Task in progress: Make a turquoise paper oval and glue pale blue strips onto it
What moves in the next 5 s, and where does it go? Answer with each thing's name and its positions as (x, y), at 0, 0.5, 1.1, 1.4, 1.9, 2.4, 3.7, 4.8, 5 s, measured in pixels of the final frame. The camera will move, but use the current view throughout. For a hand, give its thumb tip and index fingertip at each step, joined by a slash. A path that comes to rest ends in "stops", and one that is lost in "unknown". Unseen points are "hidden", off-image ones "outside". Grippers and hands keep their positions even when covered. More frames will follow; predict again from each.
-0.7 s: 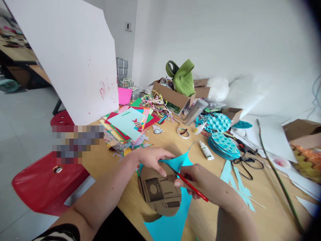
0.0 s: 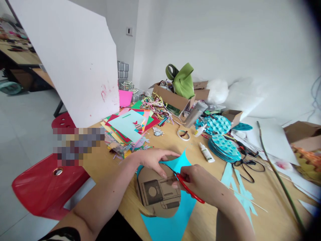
red-handled scissors: (185, 184) (190, 176) (207, 161) (206, 163) (207, 164) (207, 165) (207, 169) (211, 172) (209, 172)
cardboard oval with turquoise paper face: (159, 191) (162, 175) (176, 149) (173, 149) (173, 151) (172, 153) (174, 157) (176, 161) (176, 161)
turquoise paper sheet: (179, 218) (181, 200) (180, 177) (172, 175) (172, 177) (173, 179) (174, 184) (177, 189) (178, 189)
left hand: (167, 184)/(182, 157) (158, 167)/(169, 144) (173, 144)/(171, 132) (171, 142)/(168, 132) (171, 144)/(170, 135) (171, 146)/(169, 135) (172, 150)/(170, 141) (173, 153)/(174, 147) (173, 153)/(174, 147)
right hand: (172, 179)/(188, 187) (178, 171)/(190, 178) (190, 149)/(198, 162) (192, 151)/(196, 163) (191, 153)/(197, 163) (192, 154)/(199, 165) (192, 158)/(202, 170) (194, 163)/(204, 172) (192, 161)/(205, 172)

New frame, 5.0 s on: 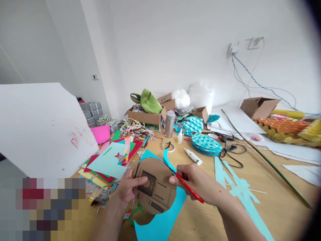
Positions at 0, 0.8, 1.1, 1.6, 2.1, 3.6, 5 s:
red-handled scissors: (185, 184) (187, 186) (189, 188) (188, 189) (186, 187) (189, 199) (186, 204)
cardboard oval with turquoise paper face: (155, 185) (157, 191) (157, 193) (157, 196) (157, 196) (159, 214) (158, 222)
turquoise paper sheet: (164, 222) (169, 226) (170, 228) (174, 228) (176, 225) (166, 176) (163, 176)
left hand: (148, 179)/(151, 170) (149, 186)/(155, 174) (149, 186)/(156, 175) (149, 190)/(157, 174) (149, 192)/(158, 178) (151, 205)/(159, 197) (153, 213)/(158, 205)
right hand: (167, 179)/(184, 185) (167, 183)/(184, 188) (169, 186)/(188, 191) (169, 188)/(187, 191) (167, 188)/(185, 194) (168, 200)/(187, 205) (165, 206)/(184, 212)

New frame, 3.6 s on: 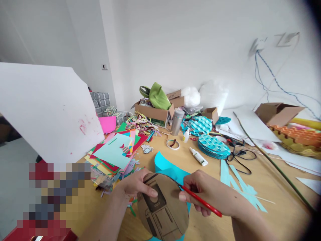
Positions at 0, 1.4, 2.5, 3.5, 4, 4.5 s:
red-handled scissors: (197, 197) (192, 201) (189, 204) (237, 196) hidden hidden
cardboard oval with turquoise paper face: (163, 207) (160, 214) (160, 222) (155, 179) (154, 167) (161, 164)
turquoise paper sheet: (173, 172) (169, 172) (166, 175) (171, 197) stops
left hand: (157, 197)/(164, 191) (157, 205)/(162, 199) (159, 213)/(163, 206) unknown
right hand: (175, 195)/(192, 203) (171, 201)/(189, 209) (170, 208)/(191, 210) (230, 194)/(210, 196) unknown

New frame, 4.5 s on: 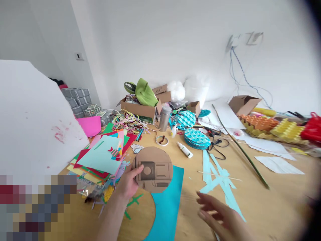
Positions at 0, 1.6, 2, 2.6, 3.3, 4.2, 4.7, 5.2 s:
cardboard oval with turquoise paper face: (153, 169) (184, 175) outside (192, 224) stops
turquoise paper sheet: (167, 204) (167, 204) (167, 204) (167, 204) (176, 154) hidden hidden (156, 202)
left hand: (145, 165)/(144, 158) (146, 162)/(147, 158) (145, 163)/(140, 156) (140, 193)/(145, 183) (139, 192)/(144, 182) (113, 153)/(117, 148) (108, 153)/(113, 141) (117, 156)/(116, 138)
right hand: (194, 204)/(190, 188) (200, 186)/(197, 187) (215, 236)/outside (185, 185)/(192, 196) (194, 161)/(194, 164) unknown

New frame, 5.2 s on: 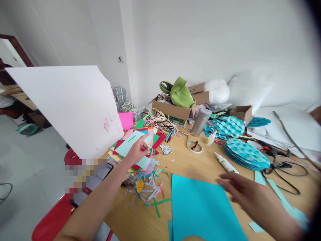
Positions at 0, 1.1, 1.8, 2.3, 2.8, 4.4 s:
small red striped paper cutout: (149, 151) (168, 171) (177, 184) (181, 183) (185, 182) (161, 194)
left hand: (150, 152)/(149, 135) (162, 171)/(163, 170) (164, 179)/(172, 182) (168, 181)/(171, 189) (168, 181)/(170, 187) (170, 176)/(167, 174)

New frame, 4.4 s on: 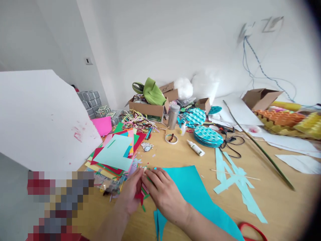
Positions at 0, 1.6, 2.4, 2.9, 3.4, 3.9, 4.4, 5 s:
turquoise paper sheet: (188, 191) (188, 191) (188, 191) (188, 191) (188, 191) (188, 191) (188, 191) (183, 187)
small dark red craft piece: (172, 138) (172, 138) (171, 133) (161, 142) (164, 135) (163, 117) hidden hidden
left hand: (148, 170)/(147, 169) (148, 169)/(149, 168) (149, 169)/(150, 168) (148, 169)/(149, 167) (147, 169)/(148, 167) (147, 170)/(149, 167) (141, 167)/(142, 162) (116, 165)/(117, 161)

